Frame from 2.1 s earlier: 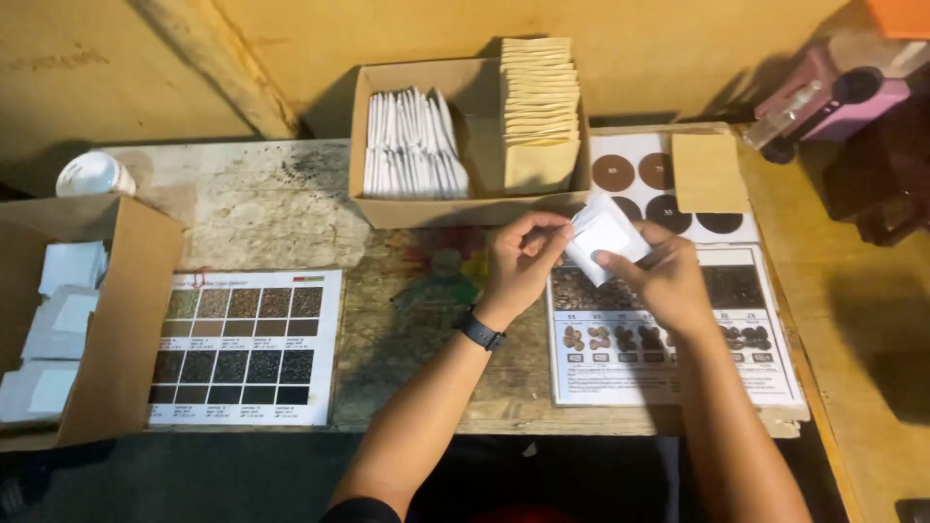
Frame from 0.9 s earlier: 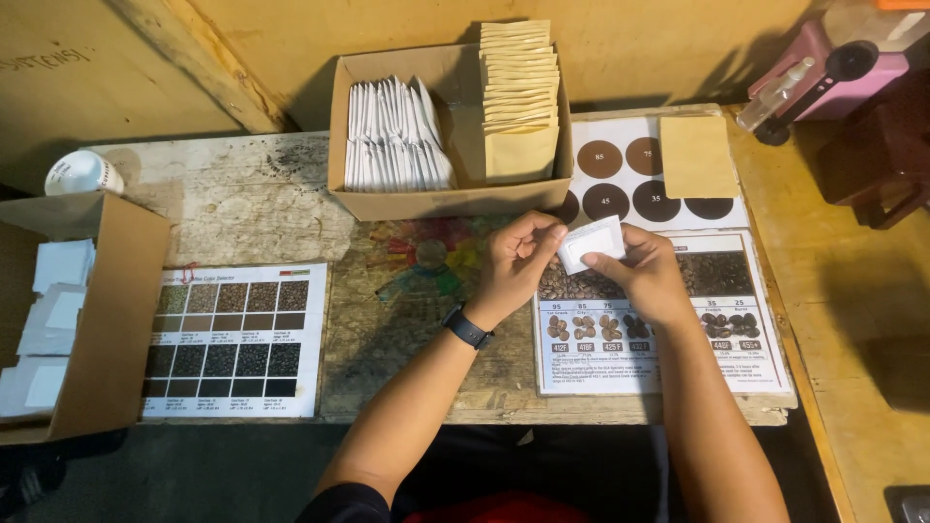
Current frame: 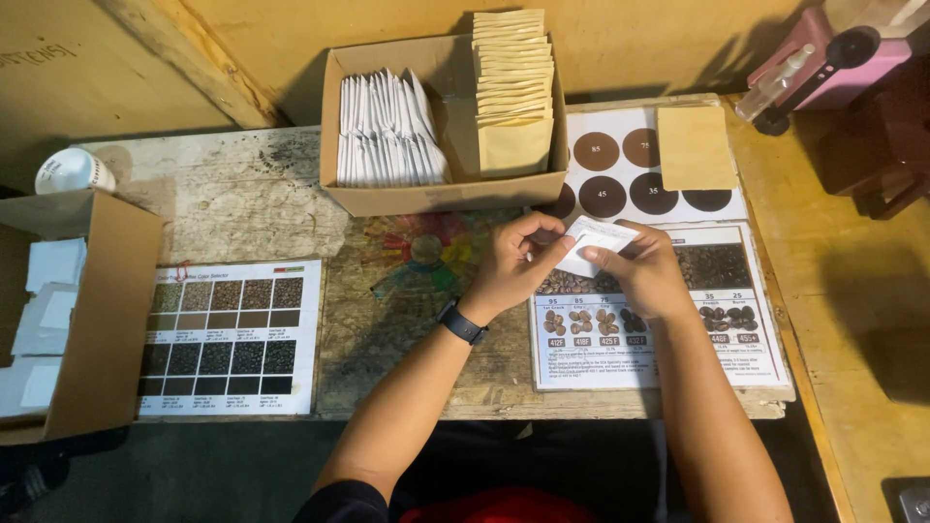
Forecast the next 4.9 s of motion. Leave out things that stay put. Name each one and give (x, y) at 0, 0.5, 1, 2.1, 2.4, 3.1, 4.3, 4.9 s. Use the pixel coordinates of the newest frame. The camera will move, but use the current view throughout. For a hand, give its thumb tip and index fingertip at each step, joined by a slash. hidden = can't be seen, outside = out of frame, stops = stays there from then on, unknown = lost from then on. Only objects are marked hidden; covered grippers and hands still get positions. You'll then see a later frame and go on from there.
white drip coffee filter bag: (594, 244) (588, 256) (587, 248) (595, 242) (596, 229) (609, 222) (582, 237) (586, 234)
left hand: (570, 241)/(566, 234) (568, 247)/(565, 245) (559, 244)/(560, 239) (567, 253)/(563, 240) (567, 241)/(563, 236) (575, 252)/(569, 235) (555, 228)/(552, 220) (559, 231)/(557, 228)
right hand: (573, 253)/(578, 243) (595, 243)/(601, 229) (582, 253)/(587, 234) (594, 235)/(600, 226) (603, 226)/(595, 227) (600, 231)/(602, 218) (590, 230)/(593, 230) (595, 228)/(598, 231)

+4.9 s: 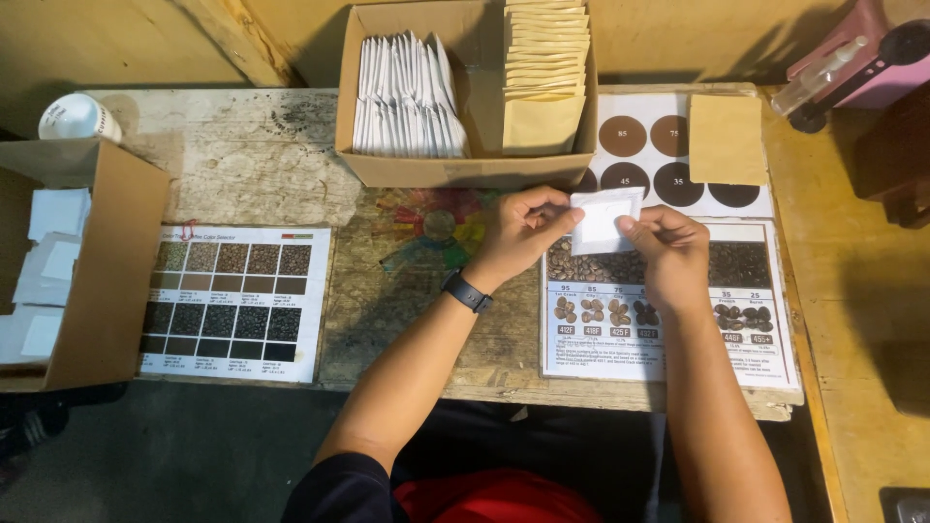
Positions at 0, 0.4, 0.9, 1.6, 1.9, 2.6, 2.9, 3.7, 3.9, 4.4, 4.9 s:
white drip coffee filter bag: (606, 221) (619, 208) (609, 214) (623, 202) (625, 212) (594, 249) stops
tan kraft paper pouch: (727, 139) (727, 139) (727, 139) (727, 139) (727, 139) (727, 139) (727, 139) (723, 138) (724, 135) (649, 255) (623, 249)
left hand: (580, 215)/(578, 212) (587, 234)/(584, 229) (583, 237)/(571, 239) (583, 226)/(578, 223) (581, 235)/(578, 228) (563, 206)/(550, 208) (572, 221)/(559, 219) (566, 222)/(560, 220) (568, 222)/(560, 221) (593, 253)/(593, 207) (595, 253)/(595, 197)
right hand: (616, 215)/(619, 218) (634, 206)/(634, 216) (618, 221)/(618, 220) (600, 223)/(603, 221) (627, 207)/(621, 207) (667, 201)/(693, 190) (689, 206)/(702, 192) (714, 179)/(717, 189) (741, 171)/(739, 167) (718, 240)/(713, 247) (666, 276)/(683, 255)

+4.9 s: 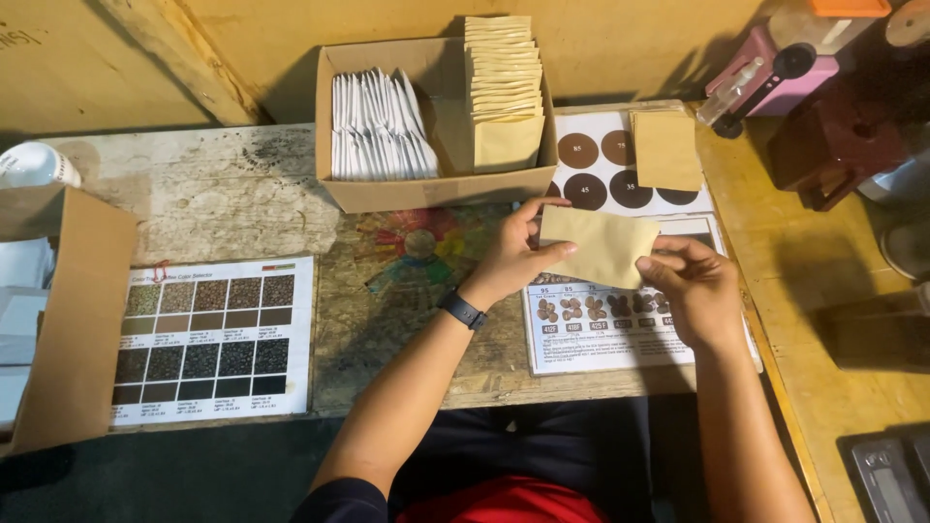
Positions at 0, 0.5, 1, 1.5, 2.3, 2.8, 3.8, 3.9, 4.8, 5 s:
tan kraft paper pouch: (597, 245) (598, 246) (589, 241) (607, 247) (612, 245) (612, 246) (620, 251) (614, 251) (552, 241) (556, 242)
left hand: (574, 250)/(568, 200) (578, 246)/(572, 199) (572, 244)/(565, 202) (580, 248)/(578, 211) (581, 242)/(579, 216) (576, 247)/(576, 232) (573, 231)/(577, 216) (580, 239)/(572, 200) (538, 228)/(556, 180) (544, 234)/(562, 183)
right hand: (638, 265)/(649, 245) (632, 262)/(650, 240) (631, 277)/(615, 259) (630, 271)/(641, 260) (625, 274)/(635, 258) (629, 271)/(638, 258) (641, 267)/(647, 274) (652, 272)/(643, 286) (603, 280)/(584, 278) (592, 282)/(577, 278)

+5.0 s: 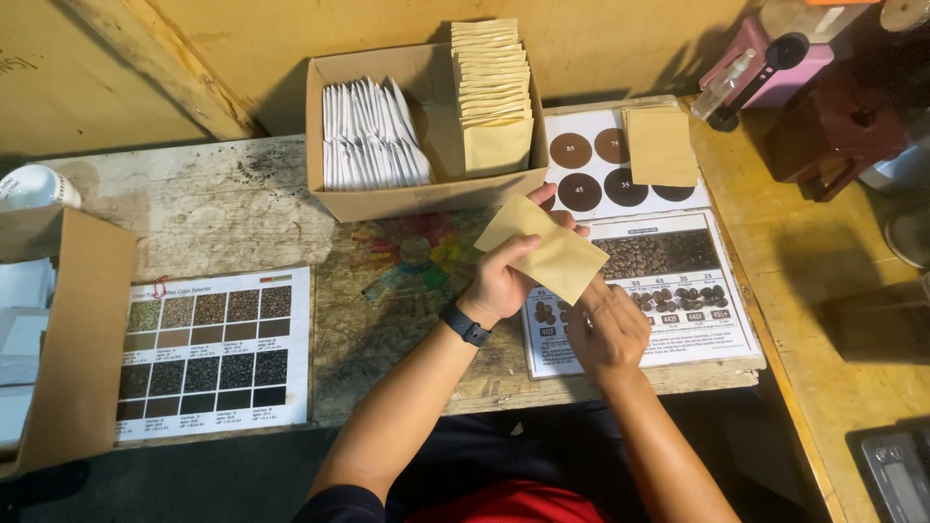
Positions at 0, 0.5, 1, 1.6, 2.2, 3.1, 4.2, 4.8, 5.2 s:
white drip coffee filter bag: (571, 254) (571, 254) (571, 254) (571, 254) (571, 254) (571, 254) (564, 247) (550, 293) (558, 282)
tan kraft paper pouch: (542, 247) (538, 253) (535, 256) (535, 256) (532, 261) (524, 244) (474, 214) (485, 221) (494, 223)
left hand: (534, 238)/(551, 185) (532, 240)/(560, 185) (534, 242)/(568, 190) (526, 237)/(567, 189) (511, 229)/(555, 179) (533, 230)/(540, 179) (471, 202)/(474, 146) (475, 204)/(495, 154) (480, 206)/(502, 156)
right hand: (584, 285)/(568, 282) (570, 294)/(563, 306) (561, 303)/(561, 313) (546, 308)/(552, 310) (544, 312)/(553, 311) (543, 305)/(547, 311) (568, 257)/(592, 235) (566, 290)/(572, 266) (578, 279)/(574, 270)

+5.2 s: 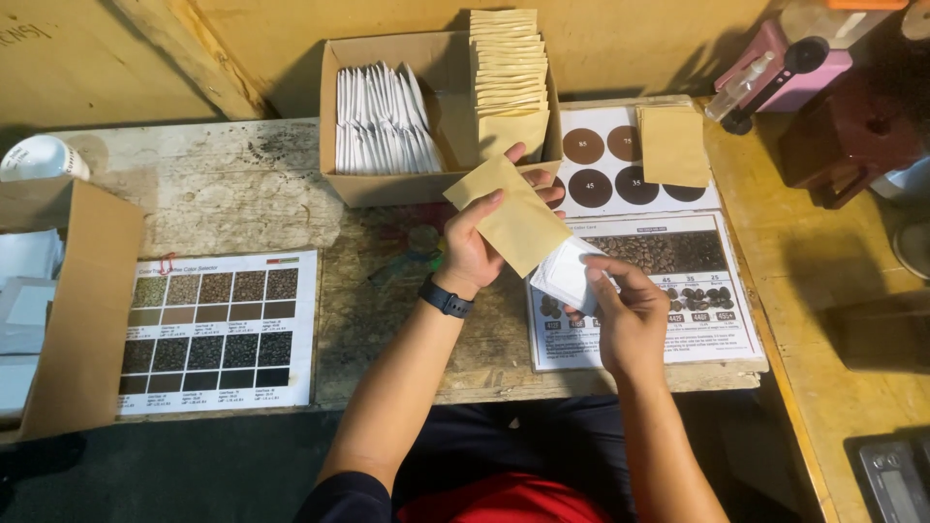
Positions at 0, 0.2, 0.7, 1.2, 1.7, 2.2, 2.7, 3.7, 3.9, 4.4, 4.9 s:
white drip coffee filter bag: (570, 275) (569, 273) (565, 281) (582, 265) (585, 262) (588, 259) (584, 262) (582, 265) (577, 266) (589, 265) (587, 264)
tan kraft paper pouch: (509, 214) (511, 217) (512, 220) (517, 219) (515, 216) (521, 210) stops
left hand: (496, 195)/(520, 146) (502, 200)/(520, 148) (511, 206)/(527, 149) (515, 210)/(528, 150) (520, 217)/(528, 145) (545, 237)/(553, 164) (550, 246)/(561, 171) (563, 256)/(571, 176) (560, 249)/(569, 172) (562, 254)/(575, 185) (563, 254)/(575, 185)
right hand: (590, 273)/(586, 264) (586, 278)/(579, 267) (539, 307)/(565, 267) (552, 279)/(569, 271) (556, 275)/(572, 264) (557, 271)/(572, 261) (553, 274)/(563, 266) (558, 268)/(582, 248) (540, 286)/(563, 258) (549, 277)/(568, 261) (556, 267)/(565, 256)

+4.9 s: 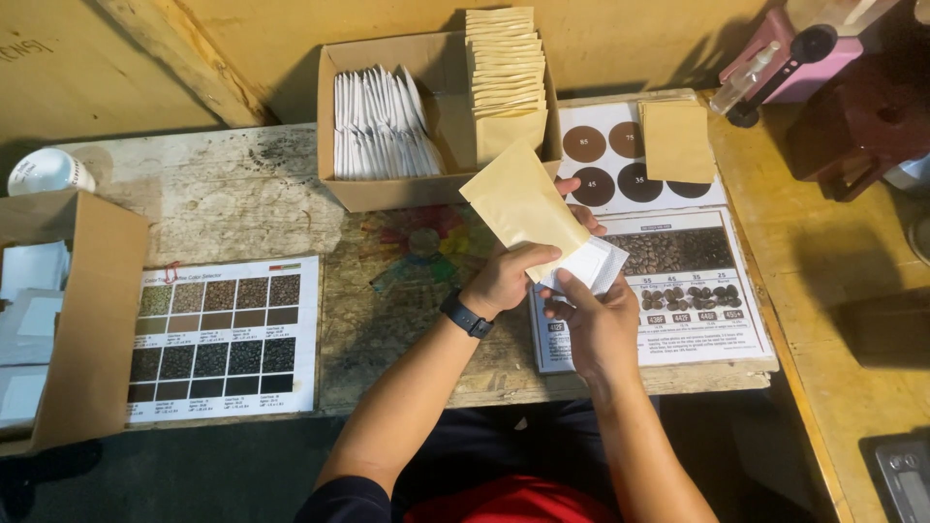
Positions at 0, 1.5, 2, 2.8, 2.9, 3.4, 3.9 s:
tan kraft paper pouch: (525, 209) (539, 216) (537, 212) (551, 205) (564, 201) (554, 200) (536, 214)
left hand: (564, 257)/(576, 187) (582, 271)/(587, 185) (579, 254)/(584, 181) (602, 261)/(612, 230) (605, 261)/(619, 244) (590, 232)/(621, 228) (544, 225)/(565, 167)
right hand: (557, 271)/(568, 259) (557, 267)/(571, 255) (555, 276)/(564, 259) (561, 268)/(569, 251) (566, 269)/(572, 249) (580, 263)/(582, 249) (568, 269)/(572, 259)

